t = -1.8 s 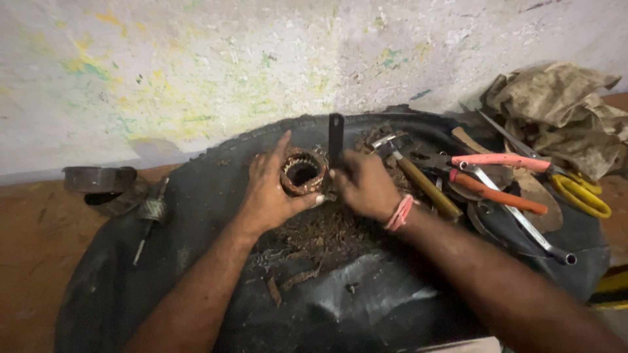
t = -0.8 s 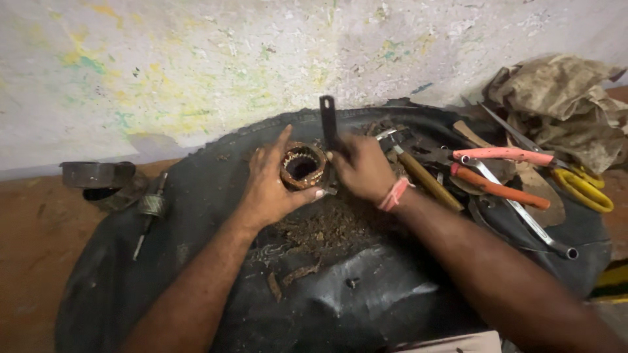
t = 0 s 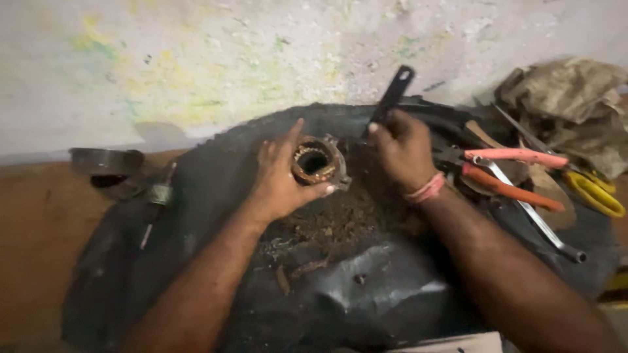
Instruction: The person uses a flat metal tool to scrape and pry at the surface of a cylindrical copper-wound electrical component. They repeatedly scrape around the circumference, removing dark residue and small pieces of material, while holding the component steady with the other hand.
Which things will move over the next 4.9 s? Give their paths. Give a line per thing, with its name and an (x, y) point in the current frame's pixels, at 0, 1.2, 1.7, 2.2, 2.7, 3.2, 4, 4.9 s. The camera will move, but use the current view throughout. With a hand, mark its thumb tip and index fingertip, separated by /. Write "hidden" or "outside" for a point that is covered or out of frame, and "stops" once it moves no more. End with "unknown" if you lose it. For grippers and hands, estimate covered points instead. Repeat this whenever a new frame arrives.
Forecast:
flat black-handled wire brush: (385, 106) (385, 114) (361, 133) (354, 134) (354, 133) (356, 130) (356, 136) (353, 143)
right hand: (368, 137)/(368, 137) (370, 142)/(371, 146) (354, 155)/(355, 151) (350, 154)/(349, 152) (348, 158)/(348, 155) (351, 157)/(349, 160) (347, 163)/(346, 160) (344, 162)/(352, 166)

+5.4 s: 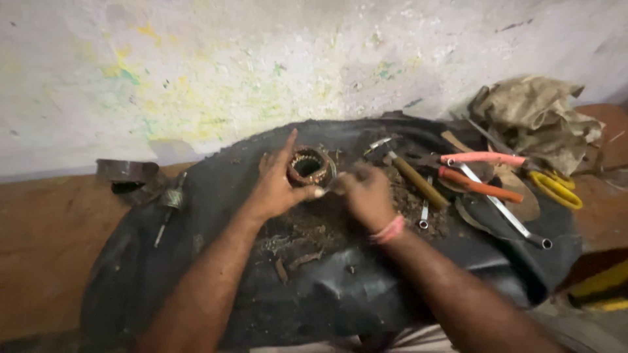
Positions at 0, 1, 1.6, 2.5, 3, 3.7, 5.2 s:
copper-wound motor stator in metal housing: (309, 169) (306, 171) (307, 175) (310, 192) (309, 190) (308, 187) (309, 184)
flat black-handled wire brush: (345, 173) hidden (344, 139) (348, 143) (343, 162) (341, 164) (342, 146)
left hand: (322, 192)/(291, 127) (325, 234)/(325, 221) (319, 202)/(287, 138) (322, 220)/(290, 151) (320, 219)/(291, 151) (318, 216)/(290, 151) (319, 212)/(292, 148)
right hand: (344, 173)/(344, 180) (381, 182)/(382, 190) (340, 152)/(338, 143) (344, 161)/(341, 155) (339, 179)/(334, 164) (334, 176)/(330, 158) (338, 168)/(335, 158)

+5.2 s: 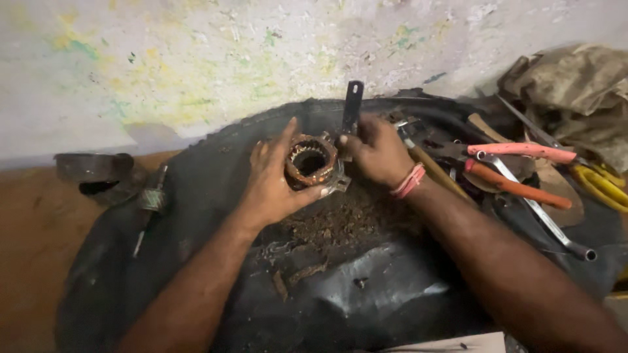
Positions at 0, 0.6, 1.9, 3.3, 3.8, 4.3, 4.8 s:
copper-wound motor stator in metal housing: (312, 163) (311, 162) (300, 168) (287, 175) (278, 186) (289, 172) (289, 172)
flat black-handled wire brush: (349, 119) (349, 123) (382, 91) (394, 82) (382, 97) (360, 113) (352, 119)
left hand: (323, 193)/(292, 121) (325, 194)/(291, 119) (283, 177)/(265, 129) (259, 188)/(271, 153) (272, 179)/(290, 155) (300, 141)/(314, 123) (300, 116)/(298, 122)
right hand: (344, 144)/(340, 132) (343, 144)/(342, 141) (370, 108)/(376, 116) (389, 96)/(433, 44) (374, 110)/(381, 93) (355, 117)/(357, 106) (368, 104)/(374, 81)

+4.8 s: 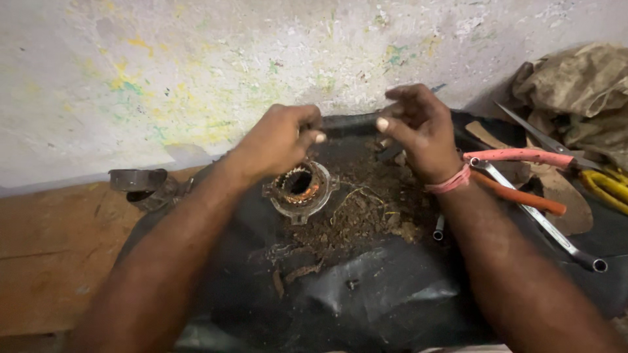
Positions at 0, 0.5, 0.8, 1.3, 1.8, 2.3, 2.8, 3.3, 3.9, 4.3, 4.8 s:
copper-wound motor stator in metal housing: (299, 187) (299, 187) (311, 176) (318, 179) (320, 180) (319, 175) (321, 172) (319, 176) stops
flat black-handled wire brush: (368, 135) (357, 141) (360, 174) (357, 186) (357, 187) (349, 192) (374, 195) (359, 189) (350, 173) stops
left hand: (319, 135)/(318, 140) (304, 122)/(283, 129) (331, 201)/(289, 136) (338, 200)/(305, 141) (343, 199)/(308, 141) (339, 192)/(305, 140) (342, 188)/(305, 140) (342, 195)/(305, 145) stops
right hand: (382, 120)/(388, 99) (368, 156)/(356, 128) (365, 190)/(359, 159) (361, 192)/(358, 170) (364, 203)/(359, 181) (354, 215)/(355, 191) (374, 196)/(373, 174) (362, 216)/(363, 180) (358, 192)/(355, 155) (362, 193)/(357, 163) (355, 186)/(356, 155)

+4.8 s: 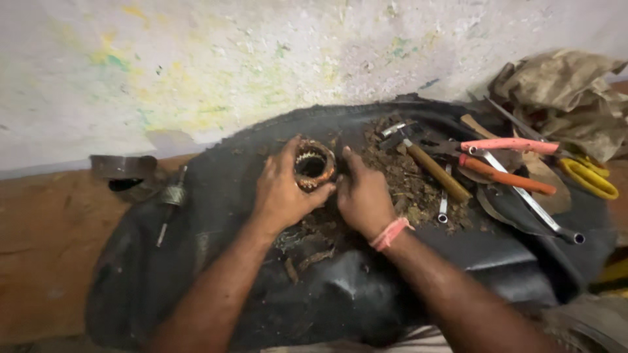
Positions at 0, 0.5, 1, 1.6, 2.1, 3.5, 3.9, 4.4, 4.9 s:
copper-wound motor stator in metal housing: (314, 167) (314, 166) (315, 167) (313, 167) (312, 166) (310, 181) stops
flat black-handled wire brush: (342, 165) (350, 173) (350, 186) (339, 164) (337, 158) (336, 120) (344, 128) (357, 149) (372, 151)
left hand: (329, 190)/(293, 137) (329, 187)/(294, 136) (329, 187)/(293, 136) (328, 188)/(294, 136) (330, 187)/(293, 135) (309, 142)/(309, 118) (317, 145)/(316, 137) (320, 223)/(299, 143) (340, 230)/(322, 144)
right hand: (344, 178)/(345, 147) (345, 184)/(350, 157) (346, 202)/(352, 175) (345, 181)/(342, 151) (349, 178)/(341, 149) (356, 144)/(350, 122) (323, 143)/(317, 129) (346, 166)/(345, 155) (363, 170)/(361, 163)

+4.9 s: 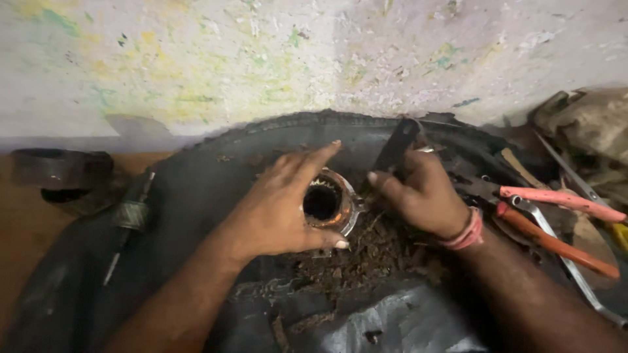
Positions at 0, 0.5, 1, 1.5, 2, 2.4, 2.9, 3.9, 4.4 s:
flat black-handled wire brush: (389, 157) (389, 153) (382, 151) (381, 147) (359, 146) (414, 122) (373, 147) (377, 156) (415, 125)
left hand: (344, 247)/(334, 143) (339, 236)/(335, 157) (339, 233)/(336, 156) (336, 229)/(332, 154) (333, 229)/(329, 154) (333, 228)/(329, 155) (333, 225)/(329, 154) (330, 223)/(327, 153) (338, 229)/(325, 142)
right hand: (376, 177)/(373, 169) (372, 173)/(369, 165) (371, 168)/(370, 162) (370, 168)/(377, 169) (354, 167)/(347, 154) (395, 136)/(393, 138) (362, 163)/(359, 154) (368, 170)/(363, 162) (395, 141)/(396, 148)

